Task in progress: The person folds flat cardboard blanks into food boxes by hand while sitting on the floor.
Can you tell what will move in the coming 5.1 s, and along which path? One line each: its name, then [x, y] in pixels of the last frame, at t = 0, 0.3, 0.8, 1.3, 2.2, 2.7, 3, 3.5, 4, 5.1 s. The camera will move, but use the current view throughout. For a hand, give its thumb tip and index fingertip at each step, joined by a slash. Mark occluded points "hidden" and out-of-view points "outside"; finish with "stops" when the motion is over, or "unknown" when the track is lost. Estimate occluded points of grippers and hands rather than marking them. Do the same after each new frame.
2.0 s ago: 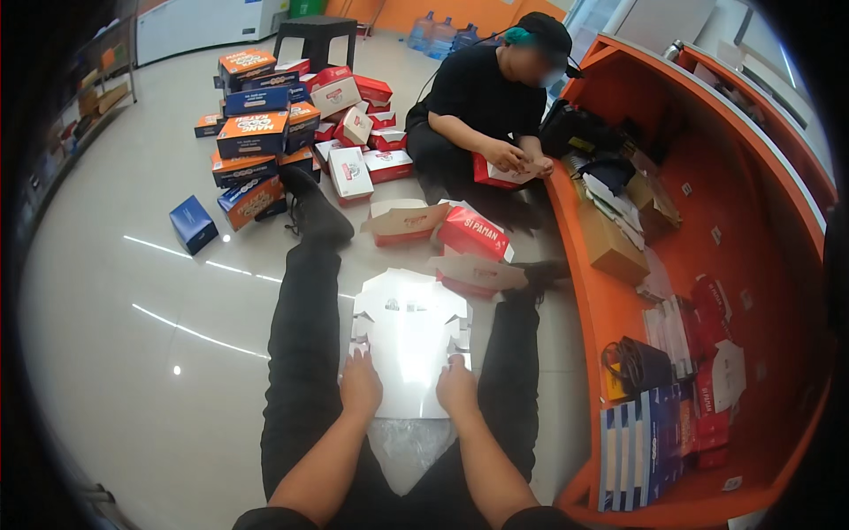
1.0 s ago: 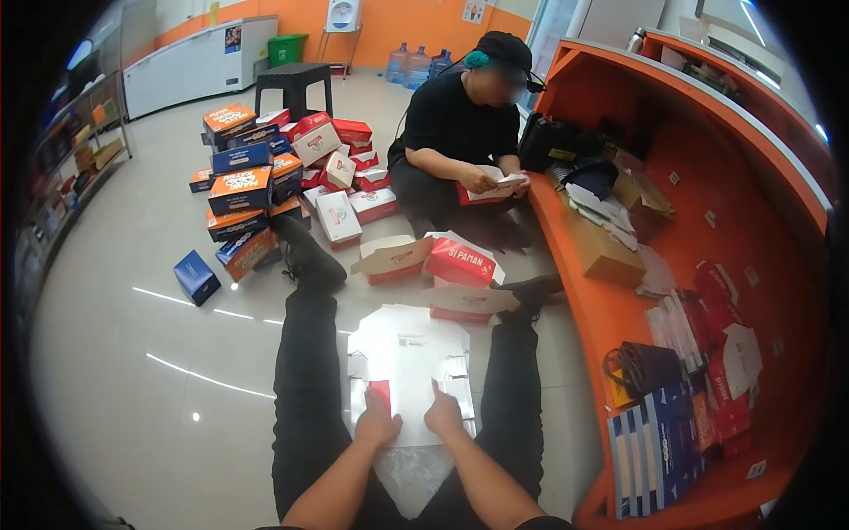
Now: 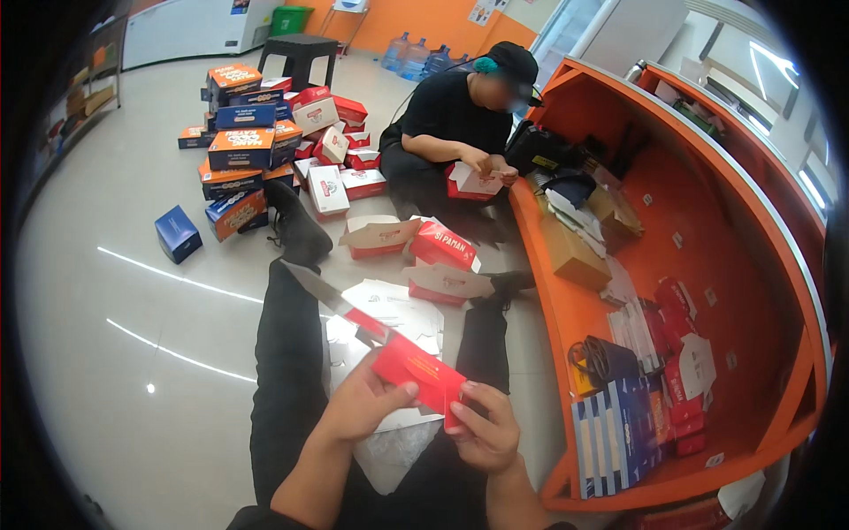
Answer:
red and white cardboard box blank: [391, 351] [371, 353] [403, 362] [403, 366] [443, 417] [467, 426] [449, 430] [452, 415] [451, 422] [455, 412]
left hand: [414, 380]/[411, 350] [421, 393]/[420, 363] [432, 413]/[433, 376] [431, 419]/[432, 385] [403, 468]/[448, 439] [438, 442]/[449, 446] [439, 445]/[445, 448] [433, 438]/[438, 431] [450, 458]/[458, 451] [457, 459]/[465, 458]
right hand: [445, 419]/[451, 402] [446, 423]/[442, 408] [440, 441]/[447, 420] unknown

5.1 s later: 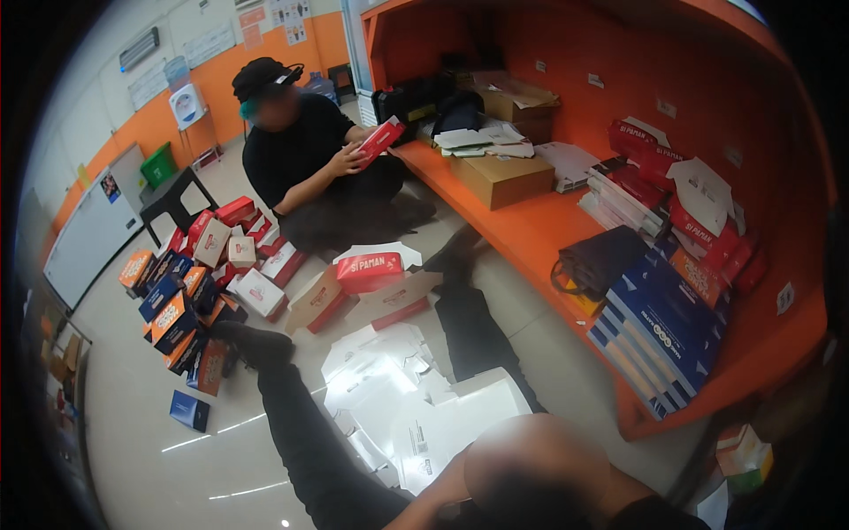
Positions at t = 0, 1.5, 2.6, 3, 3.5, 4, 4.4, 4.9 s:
red and white cardboard box blank: [467, 417] [473, 449] [443, 450] [449, 453] [420, 449] [434, 452] [440, 471] [439, 466]
left hand: [497, 458]/[506, 451] [495, 463]/[499, 436] [445, 488]/[448, 482] [454, 501]/[458, 491] [412, 499]/[377, 475] [423, 510]/[384, 481] [438, 501]/[424, 478] [441, 495]/[429, 481]
right hand: [517, 455]/[512, 455] [519, 466]/[512, 456] [480, 493]/[479, 488] [474, 496]/[473, 492] [514, 417]/[520, 385] [486, 427]/[473, 399] [455, 467]/[454, 456] [447, 471]/[447, 454]

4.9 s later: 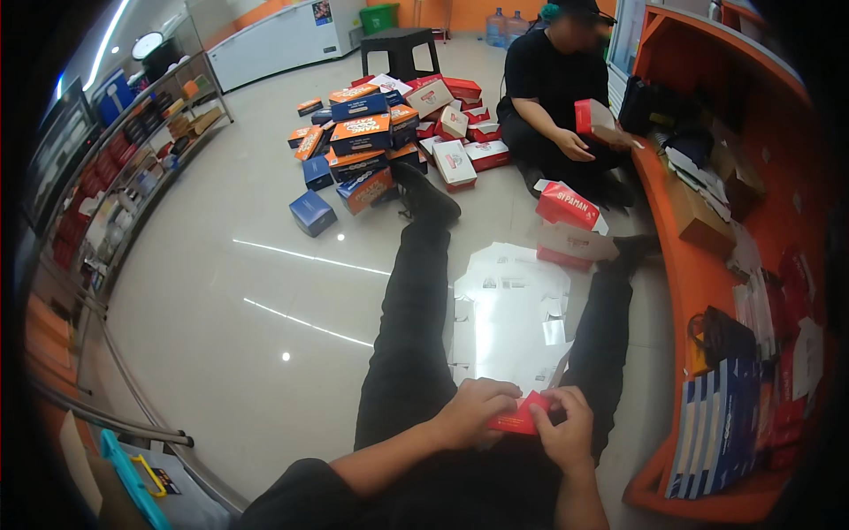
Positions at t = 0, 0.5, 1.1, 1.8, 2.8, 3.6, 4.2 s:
red and white cardboard box blank: [524, 397] [536, 400] [533, 392] [550, 378] [796, 376] stops
left hand: [503, 423]/[512, 403] [496, 428]/[507, 411] [487, 426]/[498, 408] [487, 415]/[497, 389] [476, 351]/[454, 319] [453, 321]/[447, 313] [457, 315]/[449, 310]
right hand: [533, 405]/[545, 391] [542, 410]/[555, 399] [532, 409]/[540, 397] [530, 429]/[551, 388] [547, 342]/[551, 341] [549, 337]/[556, 331] [553, 325]/[560, 320]

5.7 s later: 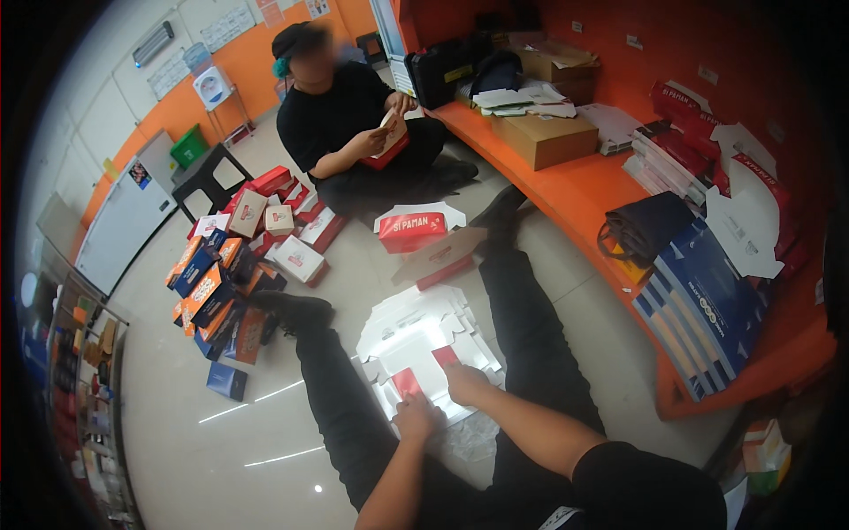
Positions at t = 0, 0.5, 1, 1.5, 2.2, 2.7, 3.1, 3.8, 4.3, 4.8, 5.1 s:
red and white cardboard box blank: [424, 364] [425, 360] [386, 380] [379, 376] [375, 373] [343, 399] [348, 446] [369, 427] [370, 429] [363, 425] [365, 425]
left hand: [439, 407]/[419, 396] [428, 401]/[407, 389] [396, 386]/[400, 380] [396, 384]/[399, 374] [403, 385]/[401, 368] [382, 420]/[370, 393] [378, 434]/[363, 418] [402, 399]/[399, 391] [395, 395]/[390, 390] [395, 402]/[388, 390] [398, 403]/[390, 390]
right hand: [453, 380]/[451, 366] [464, 362]/[463, 360] [422, 415]/[411, 382] [426, 422]/[415, 402] [422, 404]/[419, 376] [426, 438]/[416, 415] [442, 411]/[425, 407] [436, 399]/[423, 379] [424, 341]/[428, 355] [428, 396]/[424, 392] [432, 401]/[427, 393]

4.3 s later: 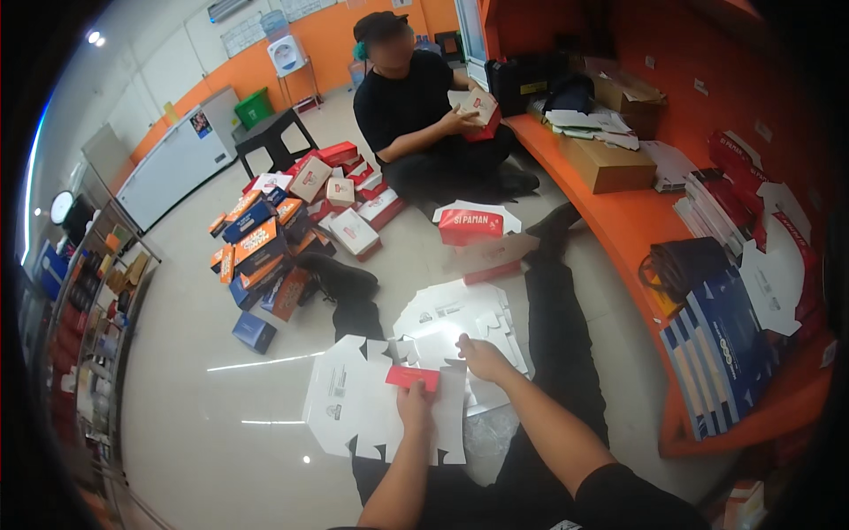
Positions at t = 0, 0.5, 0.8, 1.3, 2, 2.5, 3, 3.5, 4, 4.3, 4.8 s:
red and white cardboard box blank: [387, 405] [383, 399] [385, 399] [378, 393] [376, 397] [374, 390] [380, 401] [427, 404] [405, 395] [400, 395] [397, 397]
left hand: [419, 377]/[415, 372] [419, 383]/[414, 371] [422, 385]/[417, 371] [413, 389]/[407, 373] [403, 400]/[388, 378] [410, 404]/[391, 384] [426, 409]/[412, 390] [453, 474]/[462, 427] [419, 440]/[423, 433] [428, 430]/[426, 425] [431, 433]/[426, 426]
right hand: [460, 332]/[458, 347] [453, 384]/[447, 380] [454, 389]/[450, 382] [454, 378]/[443, 369] [449, 419]/[436, 410] [440, 422]/[428, 409] [438, 420]/[429, 404] [484, 346]/[467, 346] [456, 340]/[469, 331] [449, 296]/[453, 291] [460, 320]/[457, 321]

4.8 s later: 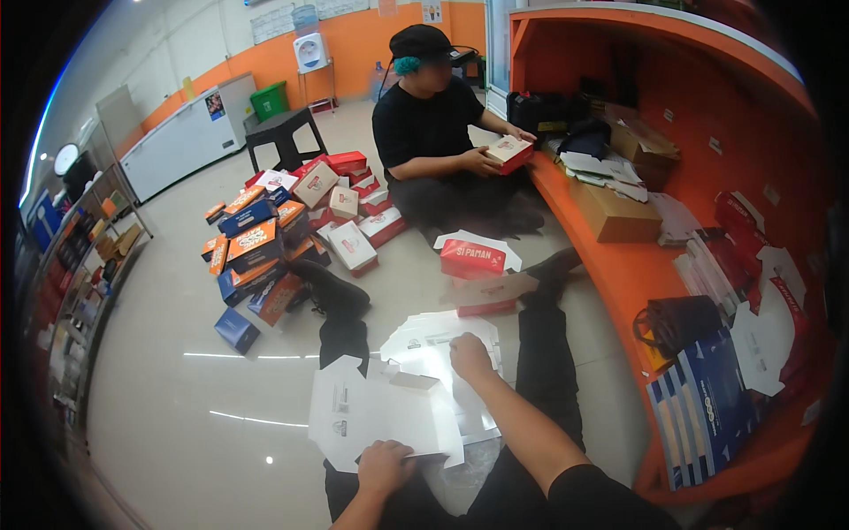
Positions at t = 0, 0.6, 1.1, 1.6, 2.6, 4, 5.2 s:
red and white cardboard box blank: [385, 416] [390, 406] [403, 404] [395, 413] [401, 417] [417, 406] [431, 394]
left hand: [413, 456]/[409, 449] [404, 435]/[399, 431] [391, 420]/[388, 422] [396, 435]/[395, 441] [379, 442]/[377, 436] [420, 446]/[408, 422] [410, 431]/[380, 407]
right hand: [458, 348]/[454, 348] [492, 344]/[491, 337] [439, 420]/[436, 396] [428, 426]/[426, 413] [429, 426]/[429, 423] [419, 435]/[421, 430] [478, 369]/[467, 366]

